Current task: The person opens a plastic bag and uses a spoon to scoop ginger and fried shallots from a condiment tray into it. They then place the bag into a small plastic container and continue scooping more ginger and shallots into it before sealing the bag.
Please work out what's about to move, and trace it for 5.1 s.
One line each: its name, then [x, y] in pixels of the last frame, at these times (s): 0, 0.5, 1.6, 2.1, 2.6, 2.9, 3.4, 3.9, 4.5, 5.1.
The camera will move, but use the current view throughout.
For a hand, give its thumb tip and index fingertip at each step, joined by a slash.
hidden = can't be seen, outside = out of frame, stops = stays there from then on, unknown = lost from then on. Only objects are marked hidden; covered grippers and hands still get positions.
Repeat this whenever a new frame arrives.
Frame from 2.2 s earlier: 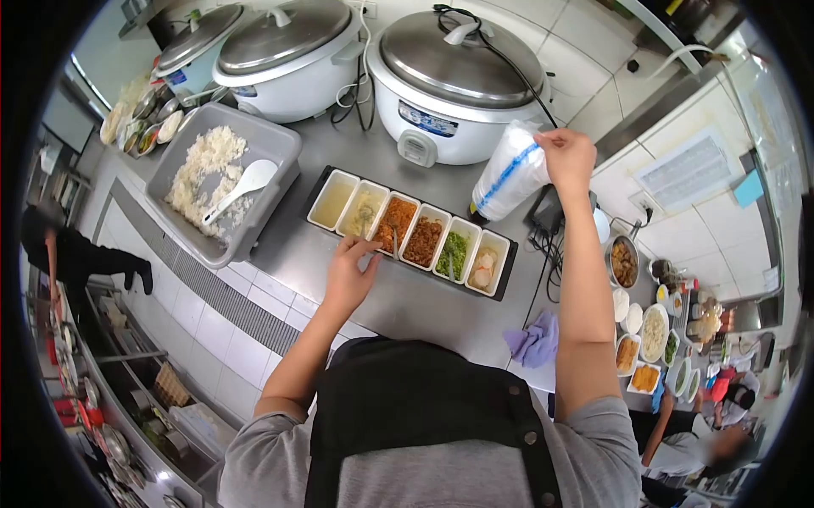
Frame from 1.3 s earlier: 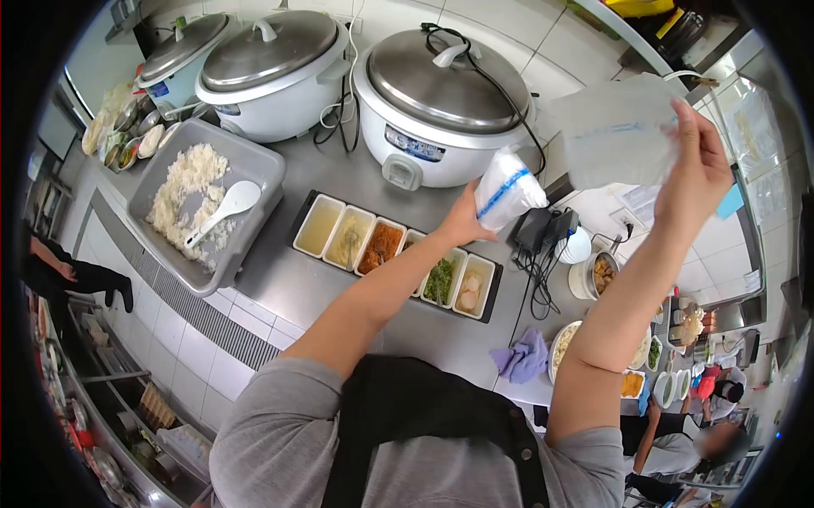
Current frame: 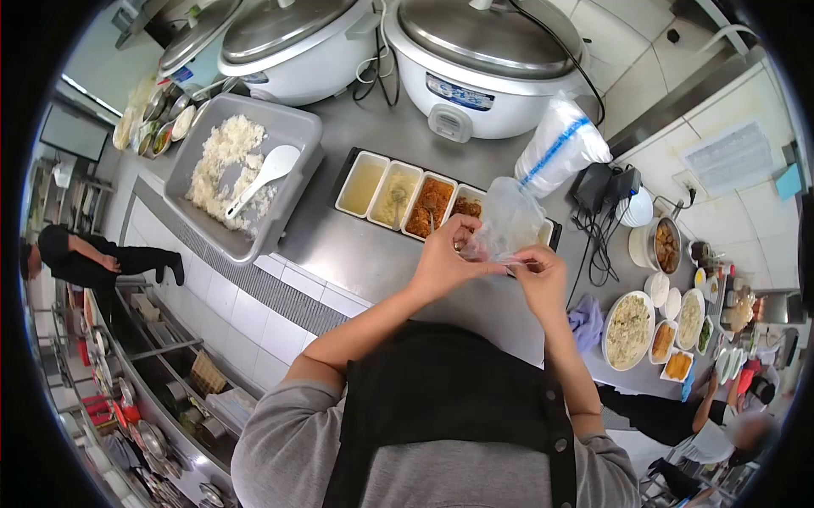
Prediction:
clear plastic bag: [506, 222] [480, 215] [464, 209] [379, 216] [288, 192] [320, 146] [451, 158] [445, 165] [438, 147] [307, 100]
white tub of minced ginger: [396, 194] [396, 194] [396, 194] [396, 194] [398, 196] [399, 184] [446, 240] [443, 248] [444, 225] [347, 163]
small metal spoon: [397, 201] [397, 201] [397, 201] [397, 201] [396, 203] [392, 193] [447, 248] [445, 244] [443, 240] [358, 176]
left hand: [496, 254]/[481, 230] [474, 244]/[469, 217] [445, 206]/[436, 192] [342, 214]/[351, 201] [270, 210]/[261, 197] [301, 166]/[291, 153] [437, 196]/[434, 172] [432, 194]/[422, 171] [423, 179]/[414, 161] [301, 123]/[299, 121]
right hand: [509, 263]/[512, 253] [507, 237]/[508, 235] [497, 210]/[496, 194] [427, 227]/[425, 224] [407, 163]/[411, 158] [414, 147]/[419, 143] [449, 196]/[454, 183] [438, 231]/[439, 231] [516, 248]/[520, 239] [391, 173]/[387, 171]

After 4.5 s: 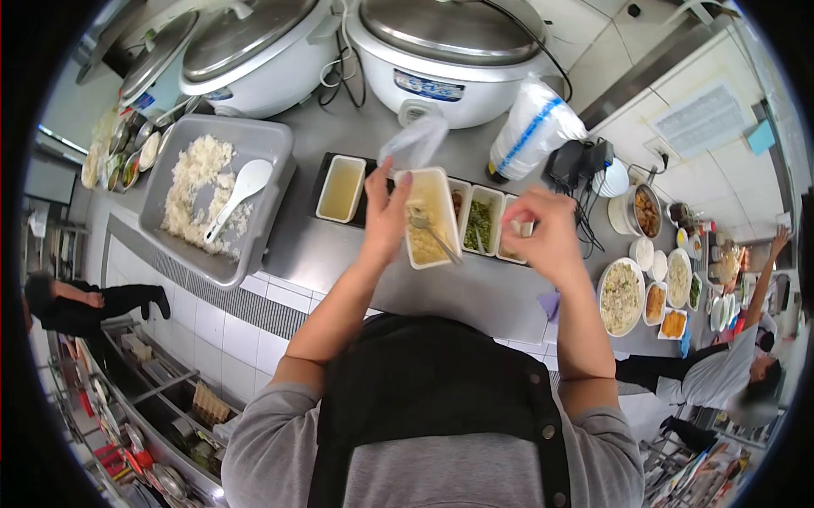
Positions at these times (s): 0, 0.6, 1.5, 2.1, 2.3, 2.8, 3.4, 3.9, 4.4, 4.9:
clear plastic bag: [415, 142] [278, 109] [532, 196] [527, 187] [540, 181] [553, 213] [591, 289] [554, 300] [540, 300] [526, 297]
white tub of minced ginger: [429, 218] [324, 169] [515, 263] [526, 234] [531, 226] [528, 248] [553, 302] [522, 311] [507, 311] [494, 311]
small metal spoon: [431, 234] [337, 181] [522, 275] [523, 273] [524, 273] [525, 271] [558, 307] [517, 330] [511, 322] [506, 316]
left hand: [404, 175]/[391, 159] [276, 133]/[272, 131] [494, 220]/[509, 200] [491, 216]/[489, 202] [504, 212]/[506, 182] [523, 239]/[522, 197] [558, 287]/[570, 266] [528, 296]/[534, 280] [518, 291]/[526, 293] [503, 287]/[509, 301]
right hand: [506, 232]/[510, 223] [369, 174]/[365, 173] [534, 254]/[553, 199] [545, 230]/[553, 209] [548, 227]/[557, 207] [537, 296]/[536, 278] [584, 334]/[587, 325] [544, 343]/[542, 334] [525, 327]/[528, 320] [526, 327]/[529, 321]

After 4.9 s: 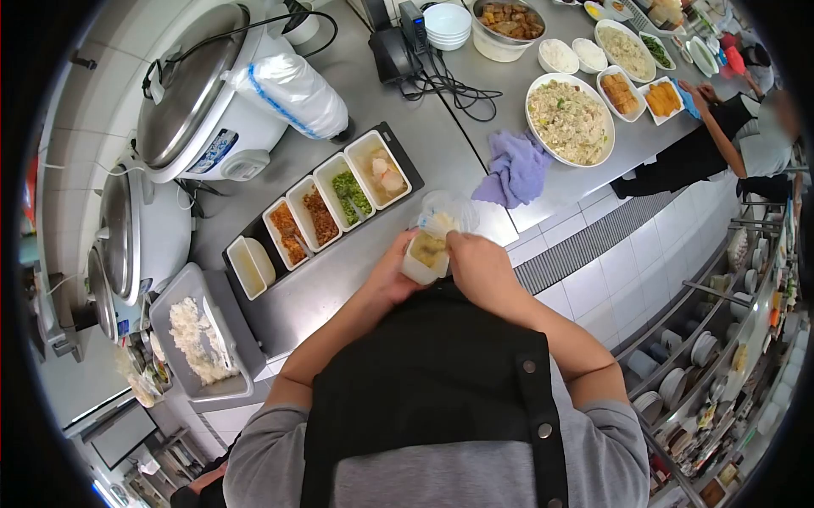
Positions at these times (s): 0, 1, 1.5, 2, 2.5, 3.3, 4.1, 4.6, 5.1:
clear plastic bag: [448, 215] [448, 210] [453, 208] [456, 210] [451, 205] [447, 204] [426, 218] stops
white tub of minced ginger: [429, 253] [422, 240] [417, 245] [420, 241] [410, 235] [407, 242] [371, 272] [312, 303] [226, 272]
small metal spoon: [436, 251] [436, 234] [437, 231] [436, 226] [436, 221] [420, 227] [370, 270] [313, 305] [223, 276]
left hand: [413, 227]/[434, 232] [401, 224]/[420, 220] [396, 234]/[407, 215] [400, 229]/[409, 215] [386, 227]/[398, 216] [383, 230]/[394, 216] [355, 248]/[379, 246] [330, 324]/[272, 273] [241, 265]/[206, 279]
right hand: [455, 252]/[454, 244] [456, 232]/[458, 231] [452, 236]/[453, 231] [446, 246]/[444, 235] [459, 237]/[458, 223] [438, 233]/[435, 224] [389, 260]/[380, 251] [341, 304]/[285, 274] [379, 234]/[361, 170]

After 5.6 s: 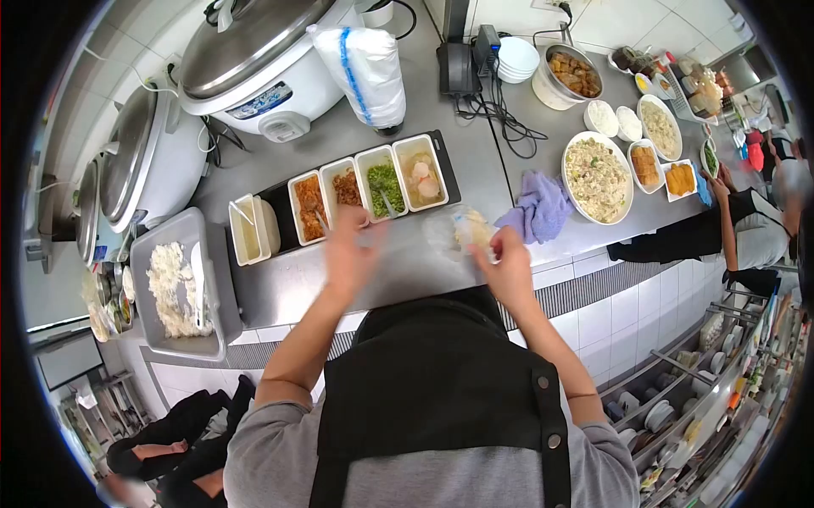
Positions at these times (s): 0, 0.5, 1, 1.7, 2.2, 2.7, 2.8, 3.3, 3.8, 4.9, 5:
clear plastic bag: [466, 230] [476, 239] [473, 231] [450, 242] [453, 239] [462, 237] [470, 233] [589, 160] [617, 69] [572, 59] [576, 57]
left hand: [382, 220]/[366, 214] [452, 235]/[453, 236] [435, 222]/[438, 226] [434, 240]/[422, 232] [432, 236]/[429, 232] [429, 227]/[428, 225] [440, 224]/[437, 221] [571, 172]/[563, 166] [620, 90]/[616, 76] [569, 193]/[561, 169] [528, 209]/[517, 182]
right hand: [476, 246]/[495, 245] [499, 242]/[497, 240] [506, 236]/[500, 226] [471, 249]/[475, 234] [481, 231]/[478, 228] [497, 226]/[499, 221] [506, 221]/[507, 215] [615, 144]/[619, 130] [622, 49]/[625, 46] [579, 49]/[574, 51] [591, 50]/[584, 49]

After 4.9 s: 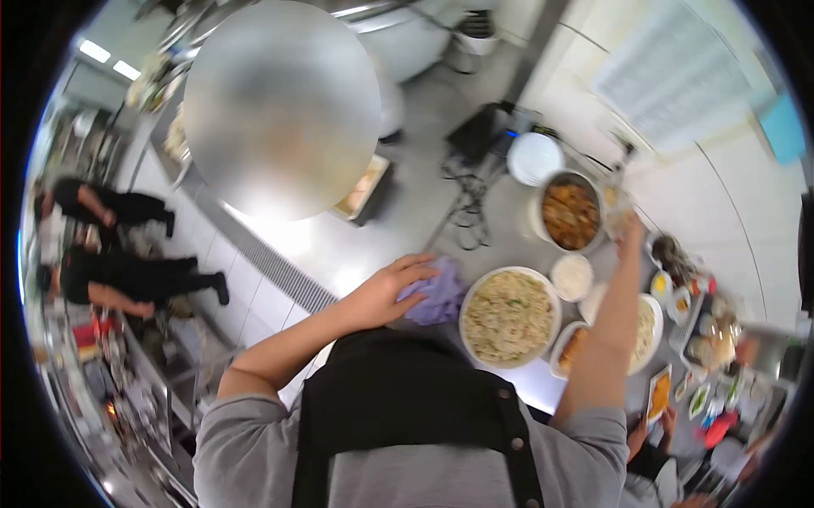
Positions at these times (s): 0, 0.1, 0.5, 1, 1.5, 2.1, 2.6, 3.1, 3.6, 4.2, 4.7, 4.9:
clear plastic bag: hidden hidden hidden [346, 45] [316, 12] [245, 115] [282, 158] [287, 180] [287, 174] [211, 154] [198, 148] [194, 152]
left hand: [423, 295]/[438, 272] [379, 274]/[389, 248] [264, 146]/[262, 137] [285, 123]/[286, 112] [263, 134]/[267, 125] [242, 119]/[249, 81] [252, 197]/[261, 165] [271, 165]/[280, 153] [271, 158]/[280, 146] [200, 170]/[201, 147] [189, 166]/[188, 146] [187, 170]/[185, 150]
right hand: [629, 207]/[626, 206] [637, 216]/[635, 211] [652, 209]/[660, 198] [347, 37]/[369, 29] outside [204, 196]/[220, 181] [271, 172]/[273, 173] [311, 184]/[314, 172] [301, 193]/[302, 178] [284, 139]/[286, 129] [270, 127]/[269, 128] [281, 130]/[275, 135]

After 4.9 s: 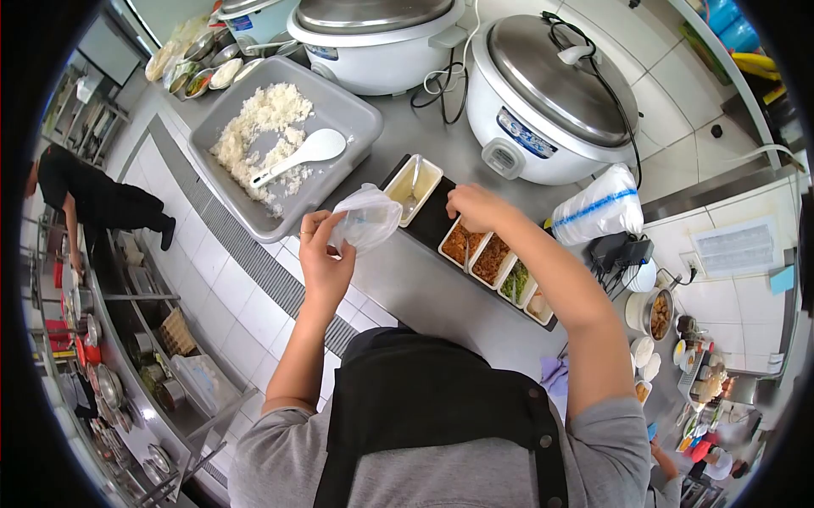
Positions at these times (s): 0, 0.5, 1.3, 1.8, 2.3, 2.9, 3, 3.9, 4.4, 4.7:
clear plastic bag: [365, 218] [362, 212] [499, 229] [533, 247] [537, 242] [561, 256] [561, 264] [542, 330] [538, 326] [531, 331]
white tub of orange fried shallots: [463, 240] [453, 230] [510, 285] [526, 294] [530, 295] [531, 292] [529, 302] [497, 344] stops
small metal spoon: [467, 253] [456, 242] [489, 279] [506, 281] [516, 273] [533, 264] [534, 273] [521, 359] [524, 355] [512, 352]
left hand: [343, 241]/[346, 209] [342, 234]/[341, 202] [467, 266]/[504, 261] [481, 276]/[508, 253] [503, 276]/[502, 263] [519, 267]/[543, 264] [519, 271]/[542, 274] [509, 304]/[529, 323] [510, 315]/[527, 326] [507, 326]/[519, 336]
right hand: [466, 211]/[456, 214] [459, 206]/[451, 206] [538, 280]/[531, 241] [555, 298]/[553, 262] [563, 301]/[566, 271] [556, 308]/[567, 286] [566, 309]/[583, 290] [538, 367]/[542, 368] [544, 360]/[549, 362] [521, 360]/[529, 355]

